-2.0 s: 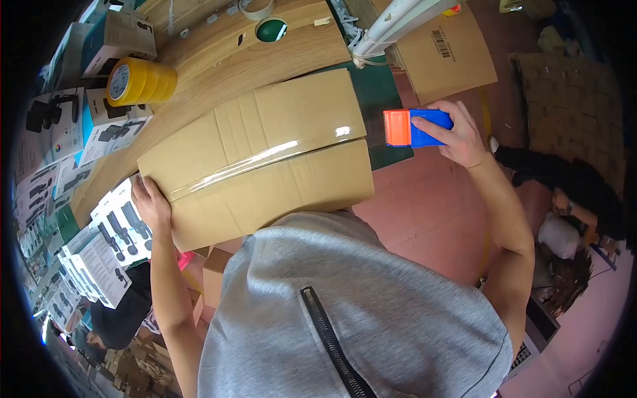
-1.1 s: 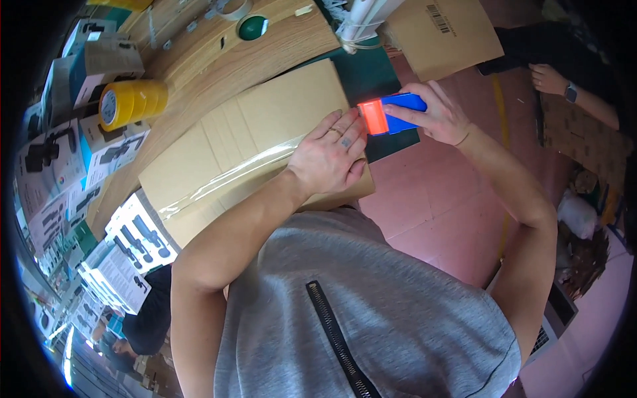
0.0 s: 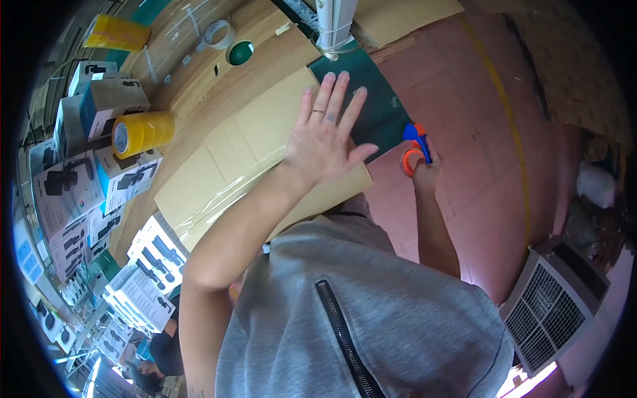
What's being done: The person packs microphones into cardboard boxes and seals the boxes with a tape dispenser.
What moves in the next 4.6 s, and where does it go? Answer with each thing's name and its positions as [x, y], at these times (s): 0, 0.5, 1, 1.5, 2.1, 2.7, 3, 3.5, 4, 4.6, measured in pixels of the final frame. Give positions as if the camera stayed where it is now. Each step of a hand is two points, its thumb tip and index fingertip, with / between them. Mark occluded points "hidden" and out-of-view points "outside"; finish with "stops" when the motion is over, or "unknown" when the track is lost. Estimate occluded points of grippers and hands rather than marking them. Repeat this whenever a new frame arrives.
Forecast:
orange and blue tape dispenser: [416, 147] [443, 153] [388, 234] [327, 244] [352, 215] [383, 197] [401, 217] [382, 216] [410, 206] [441, 187]
used-up tape roll core: [411, 162] [430, 163] [370, 242] hidden hidden hidden hidden hidden [401, 217] [431, 194]
left hand: [375, 149]/[360, 90] [321, 185]/[290, 141] [290, 237]/[285, 205] [312, 275]/[321, 246] [288, 118]/[302, 133] [316, 56]/[316, 43] [309, 52]/[281, 19] [361, 101]/[320, 81] [356, 203]/[368, 189] [321, 108]/[297, 74]
right hand: [420, 161]/[425, 136] [436, 166]/[458, 145] [386, 248]/[417, 222] [345, 257]/[340, 244] [367, 240]/[364, 216] [382, 223]/[392, 196] [397, 239]/[406, 217] [386, 227]/[385, 213] [408, 210]/[421, 197] [439, 193]/[453, 183]

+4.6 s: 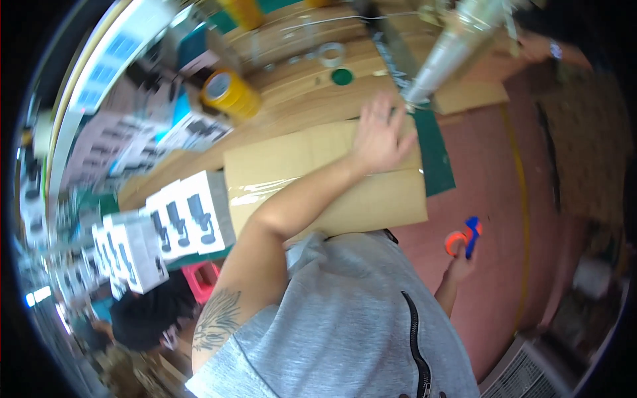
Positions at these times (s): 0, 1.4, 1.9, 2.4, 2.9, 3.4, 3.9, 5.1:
taped closed cardboard box: [323, 179] [341, 176] stops
orange and blue tape dispenser: [466, 239] [272, 270] [246, 268] [251, 259] [260, 271] [278, 273] [325, 285] [327, 167]
used-up tape roll core: [456, 244] [278, 286] hidden hidden hidden hidden hidden [323, 176]
left hand: [409, 137]/[399, 107] [248, 179]/[253, 177] [275, 129]/[273, 132] [305, 142]/[292, 106] unknown
right hand: [464, 243]/[475, 238] [302, 279]/[299, 255] [259, 280]/[268, 259] [266, 274]/[275, 254] [273, 290]/[280, 271] [288, 287]/[296, 267] [325, 286]/[335, 283] [339, 168]/[359, 149]

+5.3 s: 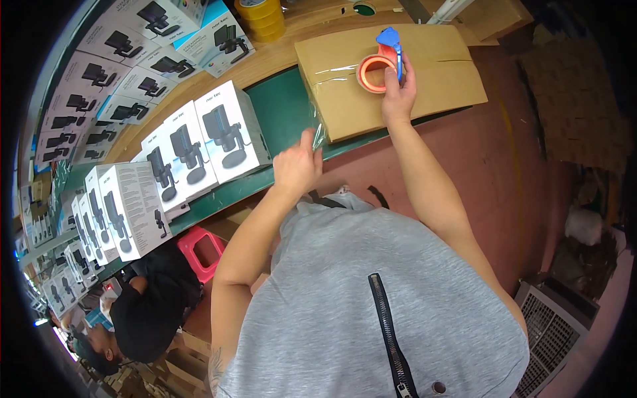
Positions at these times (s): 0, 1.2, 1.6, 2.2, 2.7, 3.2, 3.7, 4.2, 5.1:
orange and blue tape dispenser: [384, 62] [385, 64] [392, 74] stops
left hand: [316, 149]/[313, 141] [321, 143]/[321, 144] [313, 139]/[319, 146] [317, 141]/[320, 149] [328, 146]/[334, 152] [313, 143]/[320, 148] [331, 148]/[337, 154] [340, 151]/[342, 155] [320, 138]/[318, 130]
right hand: [388, 67]/[401, 55] [388, 68]/[402, 56] [378, 106]/[376, 102] [325, 150]/[329, 157] [338, 151]/[343, 157] [316, 146]/[319, 154] [340, 150]/[343, 156] [349, 155]/[355, 158] [337, 163]/[339, 159]

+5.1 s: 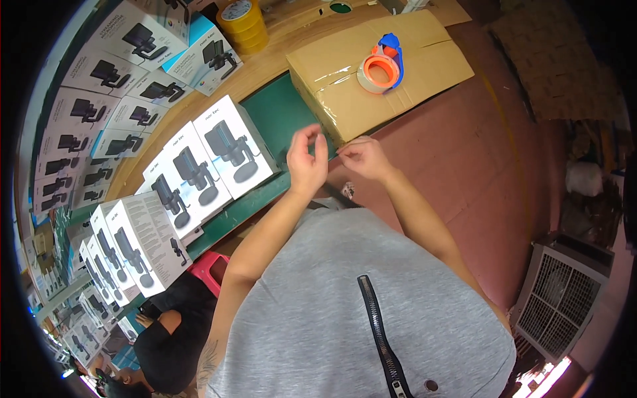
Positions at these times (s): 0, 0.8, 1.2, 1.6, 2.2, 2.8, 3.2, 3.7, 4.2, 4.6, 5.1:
orange and blue tape dispenser: [385, 65] [385, 65] [385, 65] [385, 65] [386, 65] [406, 51] [426, 35] [423, 49] [427, 56] [426, 65] [467, 49]
used-up tape roll core: [378, 74] [378, 74] [378, 74] [378, 74] [379, 83] [401, 73] [413, 61] [407, 81] [345, 18] outside [325, 35]
left hand: [325, 138]/[321, 131] [352, 120]/[310, 105] [361, 138]/[353, 109] [303, 50]/[280, 63] [288, 54]/[280, 52] [385, 88]/[382, 69] [391, 65]/[395, 48] [390, 73]/[390, 61] [333, 10]/[333, 9] outside [289, 88]/[273, 90]
right hand: [344, 160]/[344, 157] [372, 118]/[375, 123] [369, 119]/[371, 122] [371, 125]/[370, 127] [386, 91]/[384, 70] [412, 69]/[397, 45] [422, 51]/[405, 34] [417, 59]/[399, 45] [428, 65]/[406, 58] [419, 74]/[404, 64] [462, 59]/[452, 55]

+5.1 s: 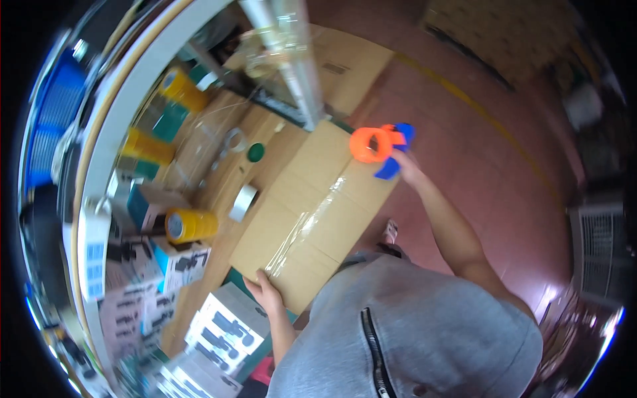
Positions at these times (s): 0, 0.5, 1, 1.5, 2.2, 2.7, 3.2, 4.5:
taped closed cardboard box: [314, 214] [357, 204] [462, 178] [471, 185] [471, 185] [471, 185] [471, 185] hidden
orange and blue tape dispenser: [383, 145] [437, 187] [514, 227] [455, 263] [426, 121] [302, 312] [395, 298] hidden
open empty cardboard box: [291, 348] [291, 348] [291, 348] [291, 348] [291, 348] [291, 348] [281, 333] [359, 351]
left hand: [250, 270]/[242, 268] [262, 229]/[257, 226] [454, 132]/[442, 125] [410, 238]/[402, 233] [324, 287]/[317, 282] [330, 347]/[330, 349] [307, 312]/[307, 316] outside
right hand: [391, 147]/[382, 141] [435, 196]/[426, 188] [511, 232]/[508, 226] [451, 262]/[446, 260] [418, 132]/[412, 132] [316, 292]/[303, 282] [397, 275]/[391, 258] [464, 185]/[445, 176]

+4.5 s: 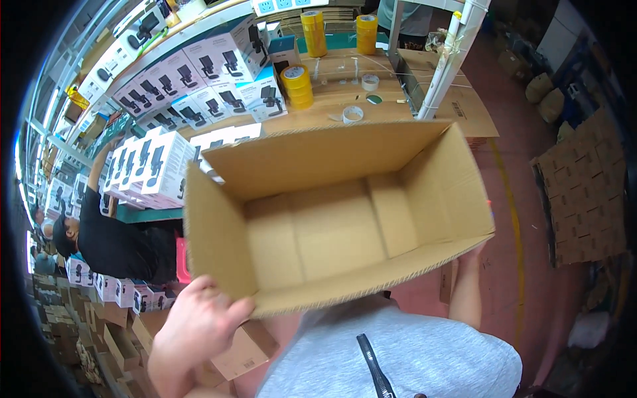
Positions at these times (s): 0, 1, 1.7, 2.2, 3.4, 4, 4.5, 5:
orange and blue tape dispenser: hidden [345, 79] [324, 90] [324, 90] [324, 90] [332, 98] [338, 50] [362, 74]
open empty cardboard box: [333, 214] [332, 126] stops
full yellow tape roll: [295, 77] [290, 82] [293, 80] [298, 74] [262, 88] [268, 75] [267, 70] [333, 102]
left hand: [232, 319]/[242, 307] [300, 92]/[291, 84] [306, 86]/[303, 87] [314, 74]/[306, 78] [234, 79]/[247, 80] [251, 77]/[259, 71] [250, 65]/[260, 62] [312, 113]/[325, 106]
right hand: [482, 220]/[473, 205] [349, 86]/[353, 91] [304, 99]/[306, 69] [312, 96]/[312, 80] [302, 99]/[302, 78] [341, 100]/[345, 91] [350, 57]/[344, 55] [374, 77]/[375, 69]

